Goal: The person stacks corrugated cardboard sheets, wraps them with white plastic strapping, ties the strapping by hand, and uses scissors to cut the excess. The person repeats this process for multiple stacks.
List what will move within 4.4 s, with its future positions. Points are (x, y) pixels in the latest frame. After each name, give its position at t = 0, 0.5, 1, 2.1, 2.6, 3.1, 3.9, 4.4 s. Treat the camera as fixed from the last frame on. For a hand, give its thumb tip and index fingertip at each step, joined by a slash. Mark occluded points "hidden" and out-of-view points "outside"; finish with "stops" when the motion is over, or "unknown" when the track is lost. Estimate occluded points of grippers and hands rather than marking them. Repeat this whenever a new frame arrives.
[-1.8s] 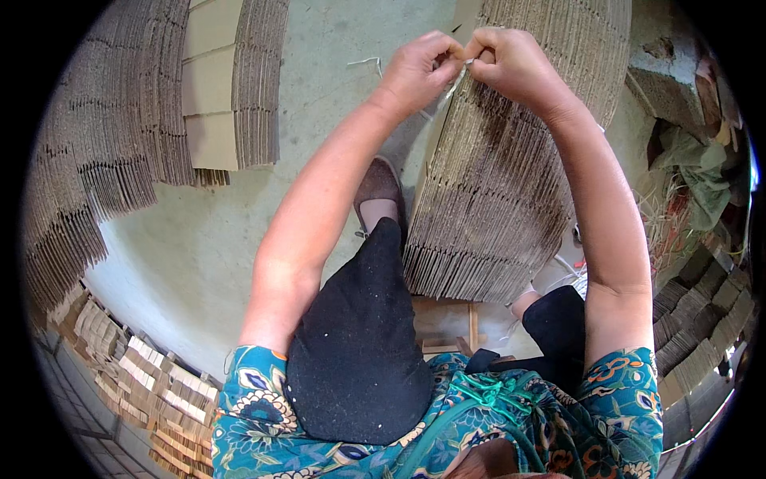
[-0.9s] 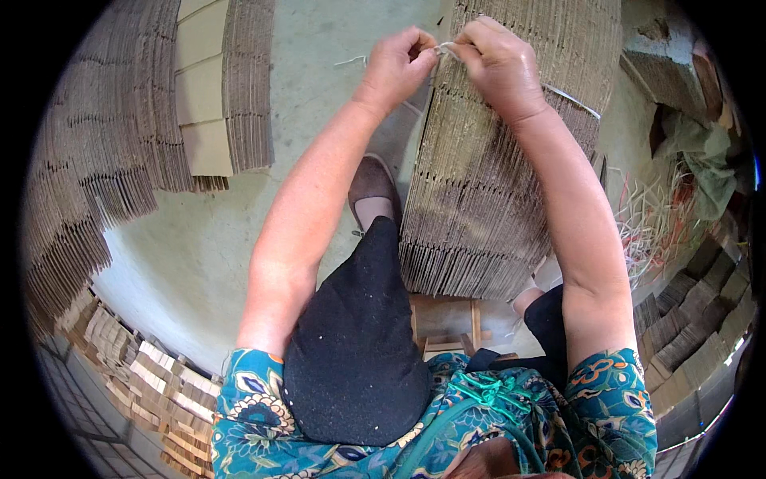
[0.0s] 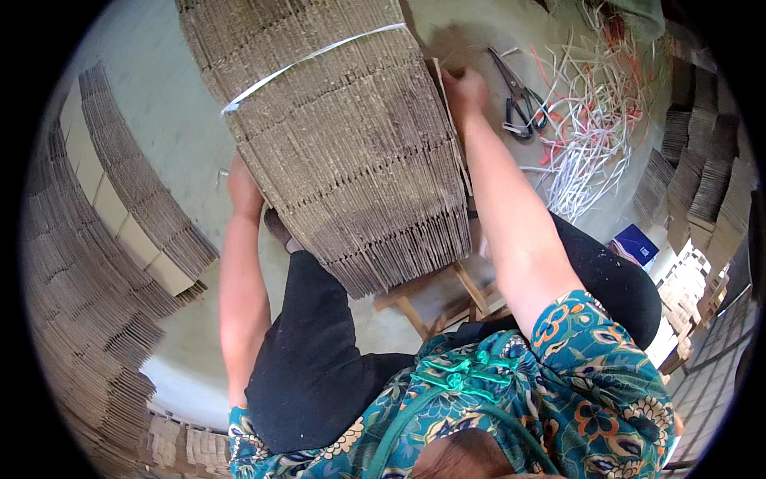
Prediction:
white plastic strap: hidden hidden (249, 189) (278, 167) (253, 171) (241, 182) (257, 177) (275, 179)
left hand: (262, 159)/(259, 157) (252, 175)/(252, 170) (253, 166)/(260, 158) (265, 182)/(272, 166) (261, 165)/(254, 168) (229, 167)/(244, 170) (290, 143)/(289, 151) (276, 165)/(289, 167)
right hand: (438, 69)/(448, 76) (468, 56)/(456, 51) (349, 115)/(321, 105) (181, 191)/(191, 170) (261, 160)/(272, 157) (256, 175)/(272, 176) (255, 198)/(272, 185) (236, 159)/(254, 148)

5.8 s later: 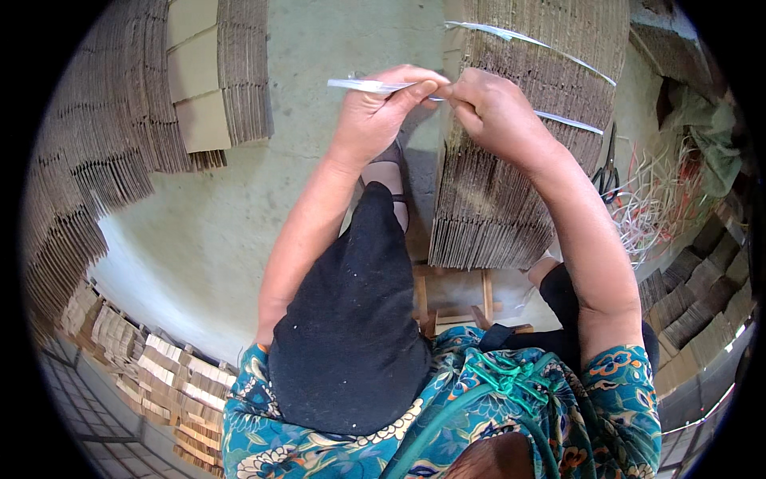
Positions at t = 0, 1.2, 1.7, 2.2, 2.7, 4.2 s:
white plastic strap: (445, 96) (470, 104) (551, 114) (542, 112) (527, 111) (494, 112)
black scissors: (608, 171) (608, 171) (608, 171) (595, 166) (608, 155) (623, 164)
left hand: (428, 84)/(441, 79) (445, 93)/(448, 89) (429, 96)/(429, 97) (485, 108)/(484, 65) outside (701, 148)/(673, 160)
right hand: (449, 103)/(453, 100) (467, 95)/(464, 90) (481, 105)/(493, 109) (586, 179)/(605, 171) (600, 151)/(608, 143) (618, 168)/(620, 146)

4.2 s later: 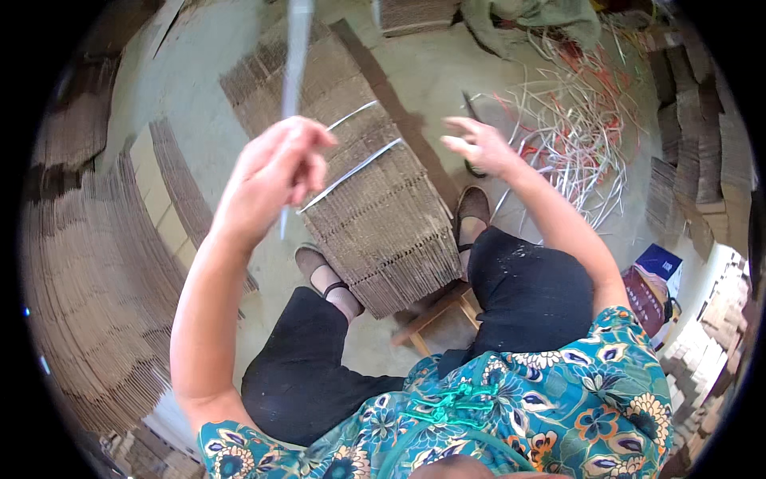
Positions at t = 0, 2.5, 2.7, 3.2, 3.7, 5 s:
bundle of corrugated cardboard sheets: (349, 174) (349, 174) (349, 174) (364, 227) (380, 224) (709, 261)
white plastic strap: (351, 115) (351, 115) (351, 115) (336, 188) (330, 151) (717, 251)
white plastic strap: (352, 171) (352, 171) (352, 171) (368, 222) (372, 205) (730, 298)
black scissors: (474, 129) (485, 188) stops

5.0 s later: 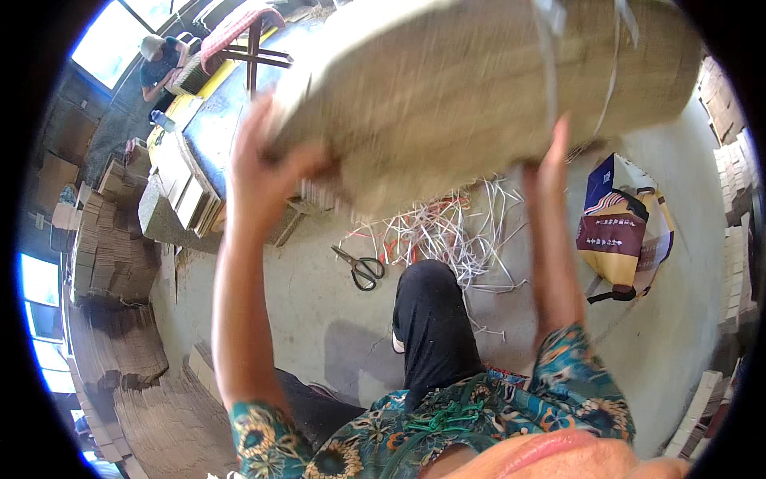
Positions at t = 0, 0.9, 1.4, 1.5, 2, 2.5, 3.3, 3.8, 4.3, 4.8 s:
long white plastic strap: hidden hidden hidden (454, 232) (426, 186) (369, 201) (253, 291) (286, 267) stops
long white plastic strap: hidden hidden hidden hidden hidden hidden hidden (427, 174) (443, 112) (343, 267)
left hand: (311, 156)/(269, 95) (344, 310)/(337, 294) (347, 352)/(344, 347) (351, 350)/(347, 344) (327, 242)/(327, 221) (302, 256)/(311, 258) (193, 362)/(191, 361) (284, 320)/(273, 312) (329, 300)/(322, 286) (274, 328)/(280, 319)
right hand: (563, 116)/(533, 101) (461, 260)/(460, 263) (445, 237)/(451, 233) (445, 235)/(449, 234) (414, 185)/(420, 184) (415, 159)/(421, 160) (352, 163)/(344, 145) (428, 200)/(438, 196) (449, 147)/(448, 149) (440, 180)/(430, 182)

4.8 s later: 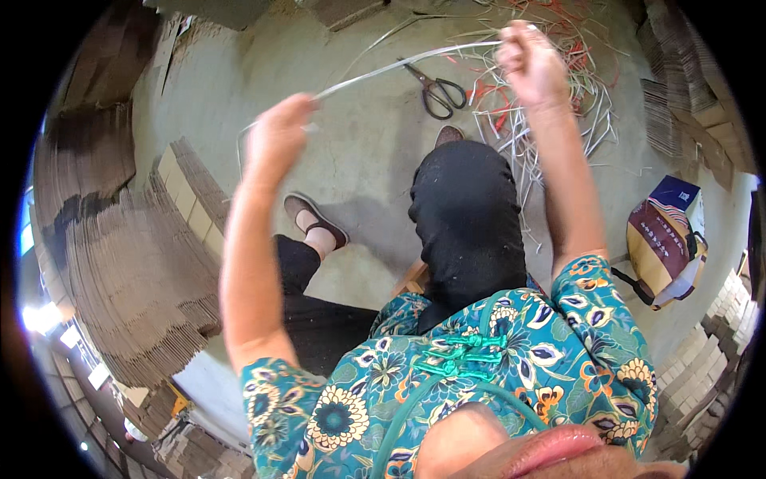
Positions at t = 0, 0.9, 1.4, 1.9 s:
long white plastic strap: (407, 61) (282, 153) (264, 132) (301, 122)
left hand: (303, 111)/(312, 106) (242, 200)/(243, 200) (244, 228)/(246, 227) (251, 220)/(242, 212)
right hand: (519, 27)/(510, 26) (466, 68)/(469, 60) (373, 161)/(367, 158) (436, 94)/(425, 75)

